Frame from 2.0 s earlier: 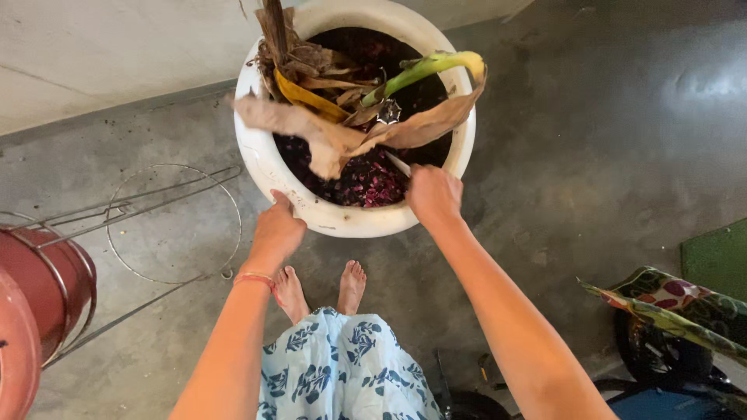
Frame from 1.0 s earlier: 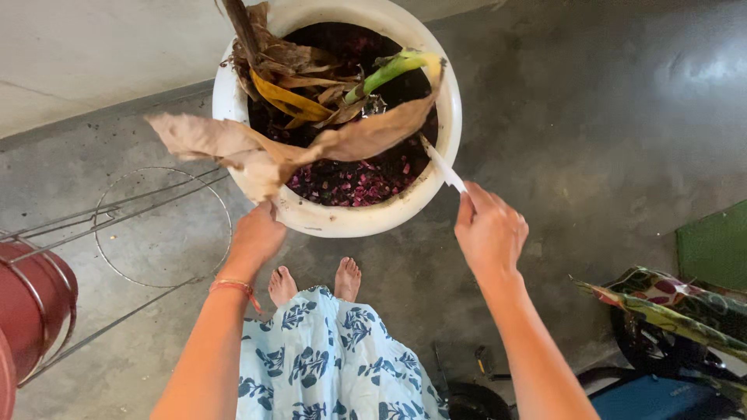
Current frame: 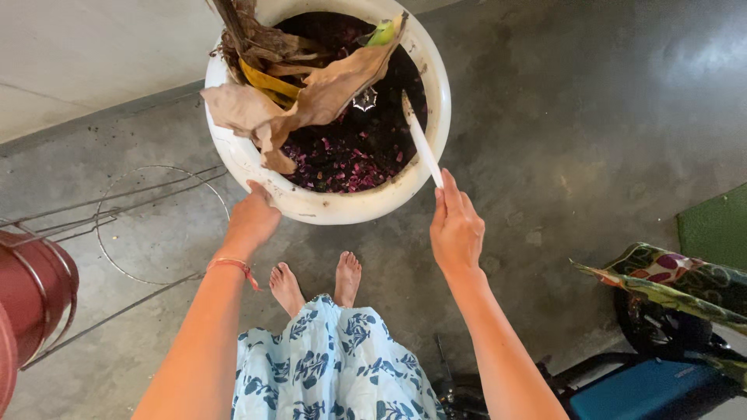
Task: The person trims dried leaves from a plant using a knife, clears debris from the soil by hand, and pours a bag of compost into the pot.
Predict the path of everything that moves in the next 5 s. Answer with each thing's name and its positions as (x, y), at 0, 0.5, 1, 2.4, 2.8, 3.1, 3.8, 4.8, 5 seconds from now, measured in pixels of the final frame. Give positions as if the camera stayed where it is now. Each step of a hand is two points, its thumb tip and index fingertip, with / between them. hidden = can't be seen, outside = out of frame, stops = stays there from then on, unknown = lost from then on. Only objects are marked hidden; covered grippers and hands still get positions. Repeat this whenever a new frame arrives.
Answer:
white knife: (425, 149) (451, 152) (401, 150) (442, 134) (451, 170) (378, 206) (358, 219) (273, 126) (294, 145)
right hand: (440, 191)/(446, 170) (466, 200)/(474, 178) (437, 200)/(416, 168) (489, 189)/(469, 154) (483, 215)/(475, 188) (407, 231)/(404, 214) (381, 245)/(379, 228) (303, 151)/(288, 133) (322, 165)/(315, 158)

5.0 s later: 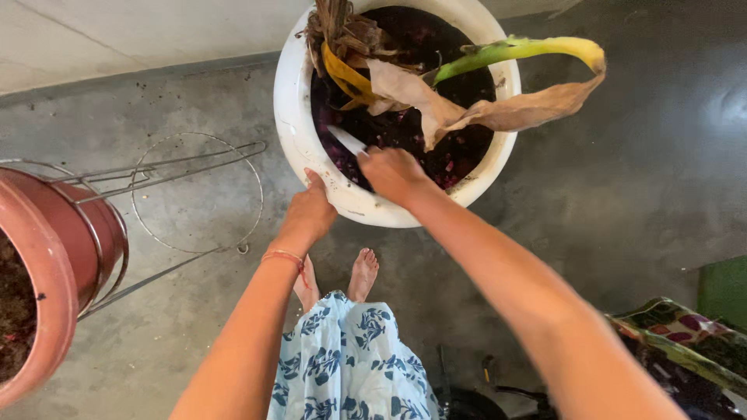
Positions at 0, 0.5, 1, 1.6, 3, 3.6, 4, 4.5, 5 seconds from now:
white knife: (353, 144) (339, 120) (426, 192) (375, 173) (357, 185) (466, 192) (367, 161) (506, 161) (367, 158)
right hand: (376, 168)/(370, 160) (359, 138)/(354, 129) (434, 205)/(433, 203) (389, 193)/(390, 189) (381, 209)/(379, 200) (470, 213)/(472, 198) (380, 184)/(382, 185) (513, 186)/(515, 171) (378, 176)/(378, 174)

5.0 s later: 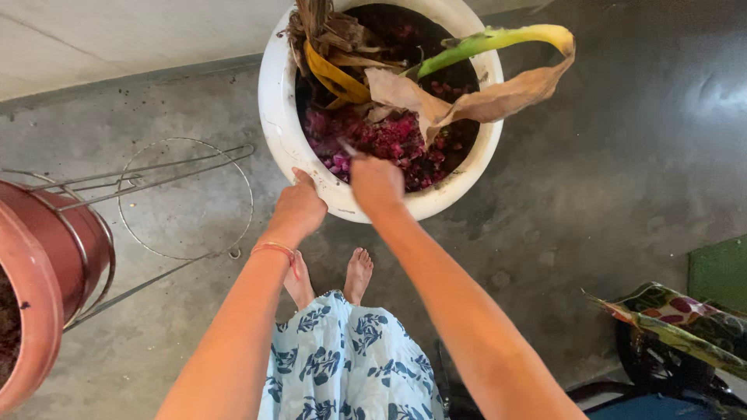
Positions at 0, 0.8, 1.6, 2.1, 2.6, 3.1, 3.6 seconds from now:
white knife: (351, 150) (438, 167) (478, 188) (492, 176) (496, 176) (503, 189) (468, 215)
left hand: (313, 200)/(290, 169) (317, 200)/(295, 171) (316, 199)/(295, 170) (313, 196)/(293, 167) (310, 195)/(292, 167) (294, 253)/(283, 220) (296, 338)/(288, 293)
right hand: (363, 167)/(364, 166) (458, 181)/(459, 172) (500, 217)/(504, 203) (513, 210)/(520, 195) (519, 212)/(527, 198) (527, 228)/(535, 214) (490, 254)/(495, 241)

